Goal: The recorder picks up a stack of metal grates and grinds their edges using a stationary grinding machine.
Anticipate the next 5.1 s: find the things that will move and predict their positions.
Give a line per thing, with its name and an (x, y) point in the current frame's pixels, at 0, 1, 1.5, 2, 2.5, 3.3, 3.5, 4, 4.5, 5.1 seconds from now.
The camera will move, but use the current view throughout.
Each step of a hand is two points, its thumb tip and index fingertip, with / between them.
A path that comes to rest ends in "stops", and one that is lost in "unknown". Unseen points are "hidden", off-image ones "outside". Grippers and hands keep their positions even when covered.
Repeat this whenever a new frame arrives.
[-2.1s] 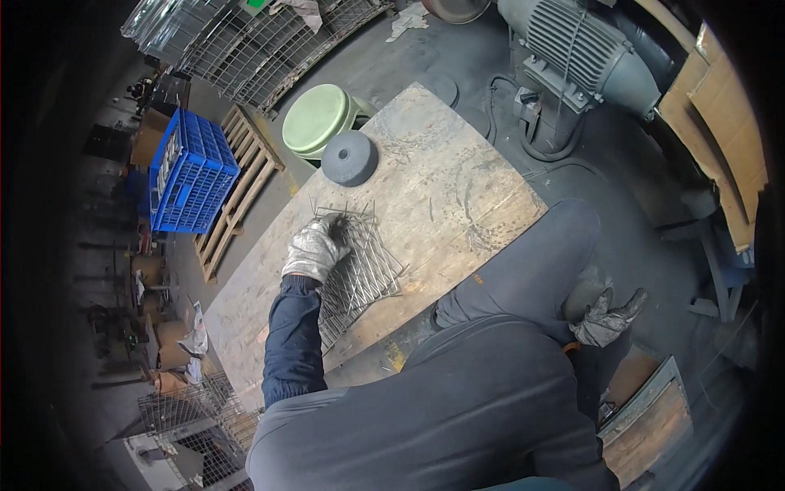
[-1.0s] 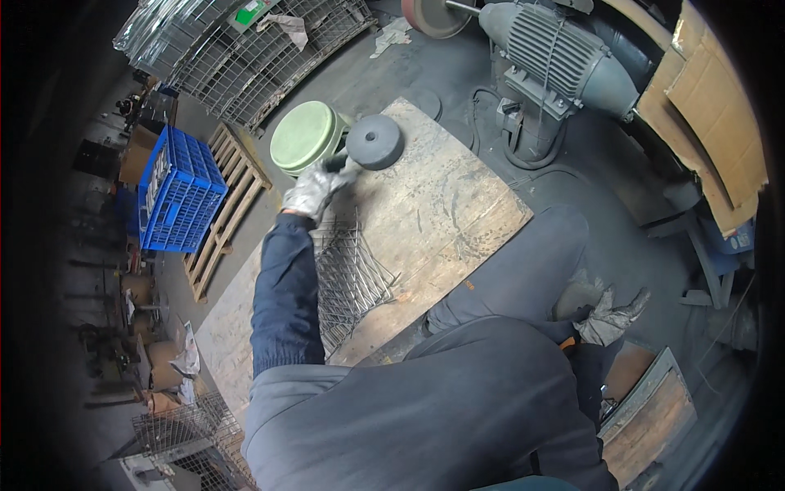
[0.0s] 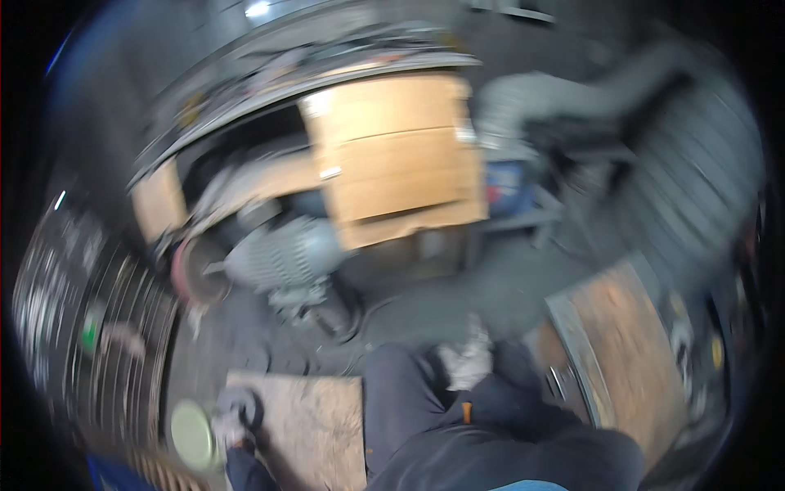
gray abrasive wheel: (239, 408) (562, 359) (630, 277) hidden hidden hidden hidden hidden hidden (644, 270)
metal wire grate: hidden hidden hidden hidden outside outside outside outside outside (339, 389)
left hand: (234, 423)/(232, 419) (481, 336)/(477, 332) (432, 332)/(430, 338) (262, 416)/(242, 404) outside outside outside outside outside (274, 368)/(280, 361)
right hand: (437, 349)/(463, 317) (564, 364)/(568, 352) (642, 271)/(634, 271) (650, 283)/(652, 277) (573, 275)/(573, 259) (500, 276)/(499, 268) (496, 282)/(497, 273) (487, 282)/(487, 278) (497, 281)/(496, 278) (460, 339)/(426, 327)

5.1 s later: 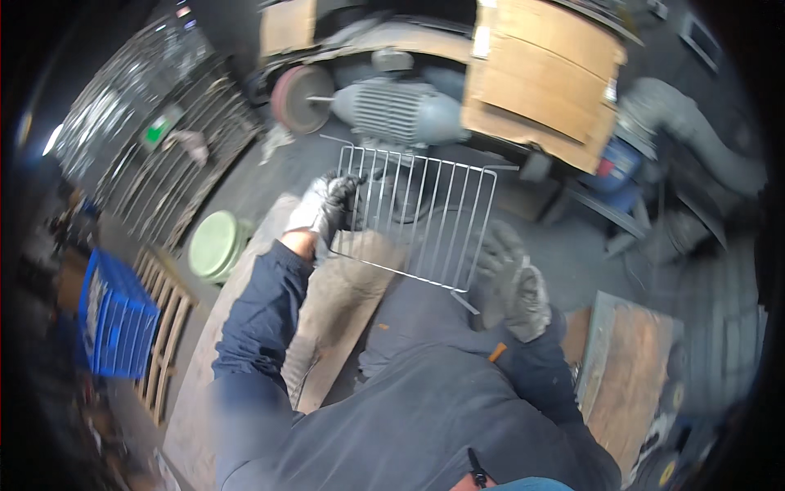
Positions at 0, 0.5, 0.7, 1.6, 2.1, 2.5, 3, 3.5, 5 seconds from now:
metal wire grate: (413, 217) (526, 251) (524, 247) (513, 226) (542, 229) (492, 211) (492, 213) (495, 216) (545, 221)
left hand: (353, 185)/(361, 184) (523, 268)/(528, 245) (498, 246)/(509, 232) (492, 209)/(488, 210) (521, 207)/(517, 210) (474, 195)/(471, 198) (475, 200)/(472, 204) (477, 199)/(471, 202) (521, 204)/(523, 200)
right hand: (535, 257)/(509, 230) (511, 294)/(529, 262) (481, 302)/(496, 264) (542, 233)/(547, 231) (569, 232)/(569, 236) (526, 213)/(527, 216) (530, 214)/(531, 216) (528, 217)/(531, 219) (581, 235)/(582, 230)

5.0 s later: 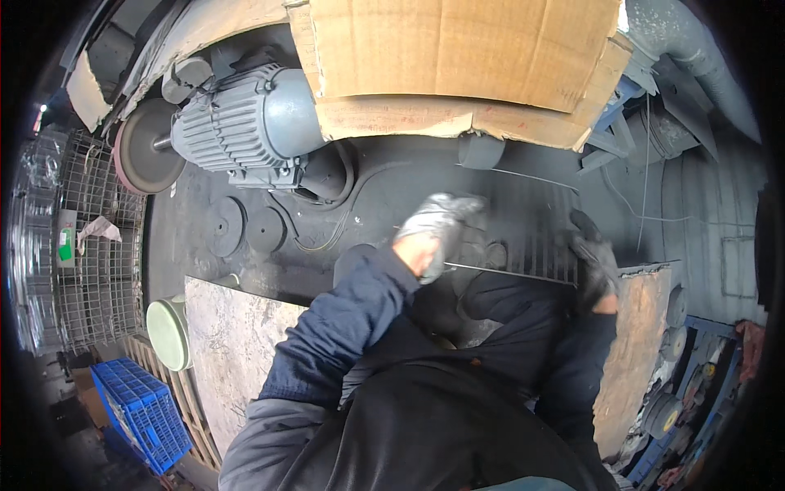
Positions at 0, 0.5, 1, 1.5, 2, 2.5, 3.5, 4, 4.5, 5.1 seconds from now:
metal wire grate: (509, 223) (382, 275) (497, 230) (507, 225) (470, 217) (448, 217) (459, 220) (500, 219) (365, 256) (476, 257)
left hand: (468, 218)/(470, 205) (340, 293)/(341, 276) (430, 252)/(427, 228) (471, 202)/(465, 202) (437, 200)/(430, 203) (413, 201)/(412, 206) (402, 262)/(412, 227) (441, 248)/(455, 218) (314, 283)/(312, 269) (408, 256)/(384, 226)
right hand: (563, 231)/(563, 210) (413, 280)/(454, 198) (540, 260)/(526, 243) (548, 213)/(549, 209) (518, 194)/(515, 200) (495, 190)/(494, 194) (512, 239)/(516, 218) (540, 235)/(544, 215) (436, 266)/(438, 231) (547, 289)/(568, 212)

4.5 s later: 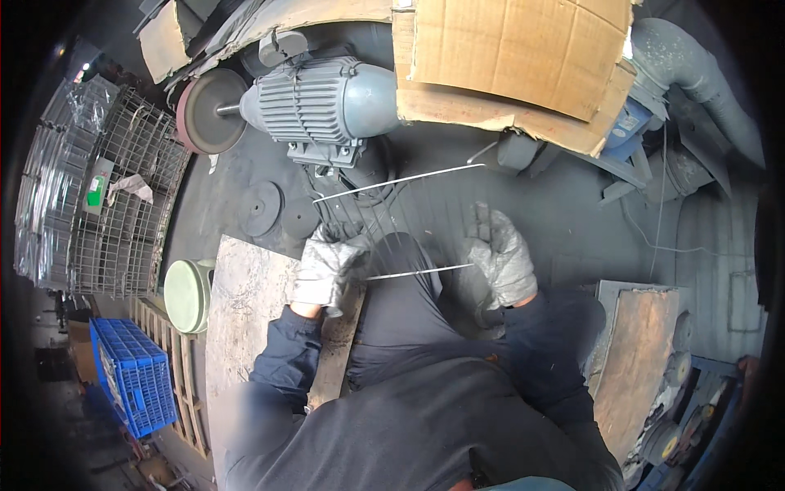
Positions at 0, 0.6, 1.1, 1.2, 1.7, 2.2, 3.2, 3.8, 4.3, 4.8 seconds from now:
metal wire grate: (408, 227) (504, 216) (521, 223) (523, 221) (465, 207) (474, 223) (507, 263) (626, 374) (639, 351) (640, 363)
left hand: (356, 249)/(356, 236) (451, 221)/(436, 190) (490, 208)/(480, 205) (499, 207)/(484, 205) (437, 191)/(427, 194) (438, 212)/(439, 213) (470, 232)/(478, 235) (376, 257)/(374, 248) (243, 380)/(235, 378) (256, 379)/(246, 372)
right hand: (470, 241)/(474, 212) (566, 246)/(582, 193) (563, 217)/(568, 214) (564, 214)/(569, 215) (505, 192)/(509, 195) (516, 203)/(519, 204) (576, 253)/(563, 247) (653, 366)/(661, 366) (592, 302)/(597, 287) (633, 271)/(643, 258)

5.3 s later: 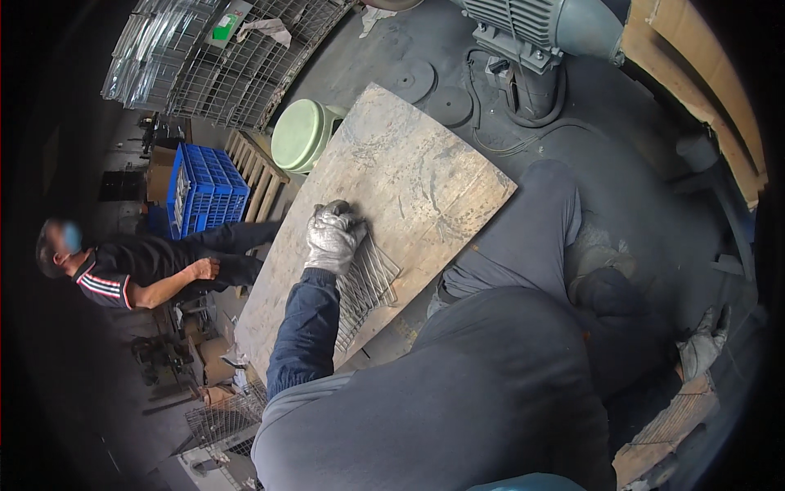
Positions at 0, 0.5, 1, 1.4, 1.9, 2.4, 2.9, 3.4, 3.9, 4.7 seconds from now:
metal wire grate: (356, 280) (341, 253) (532, 183) (654, 223) (625, 175) (655, 203) (663, 231) (670, 235) (651, 215) (678, 248)
left hand: (365, 231)/(359, 221) (299, 168)/(299, 161) (452, 6)/outside (645, 203)/(641, 188) (616, 133)/(604, 139) (652, 160)/(641, 164) (657, 183)/(648, 175) (666, 192)/(661, 178) (628, 182)/(639, 182) (672, 223)/(668, 208)
right hand: (712, 313)/(726, 310) (697, 274)/(711, 259) (586, 217)/(578, 188) (691, 251)/(690, 246) (663, 191)/(667, 195) (692, 221)/(692, 223) (705, 244)/(703, 247) (709, 245)/(707, 248) (689, 250)/(697, 234) (708, 283)/(713, 275)

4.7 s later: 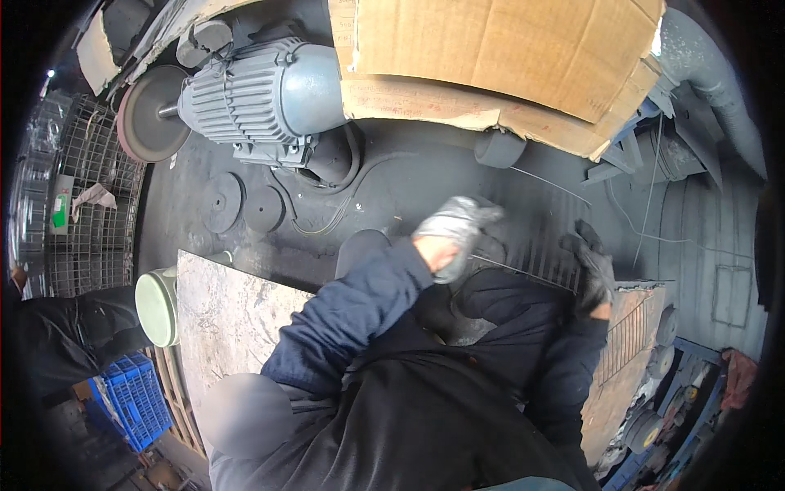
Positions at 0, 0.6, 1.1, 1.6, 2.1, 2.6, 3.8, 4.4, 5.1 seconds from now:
metal wire grate: (527, 226) (397, 263) (495, 234) (500, 220) (444, 206) (441, 207) (457, 213) (454, 204) (444, 263)
left hand: (497, 234)/(490, 212) (351, 286)/(343, 266) (435, 265)/(431, 231) (464, 198)/(461, 201) (405, 193)/(399, 193) (405, 192)/(400, 194) (417, 191)/(418, 192) (414, 183)/(418, 187) (370, 254)/(383, 241)
right hand: (576, 242)/(579, 226) (451, 252)/(489, 202) (537, 275)/(536, 251) (546, 215)/(547, 213) (492, 198)/(493, 197) (488, 196)/(492, 196) (516, 218)/(521, 194) (513, 206)/(510, 191) (513, 265)/(522, 226)

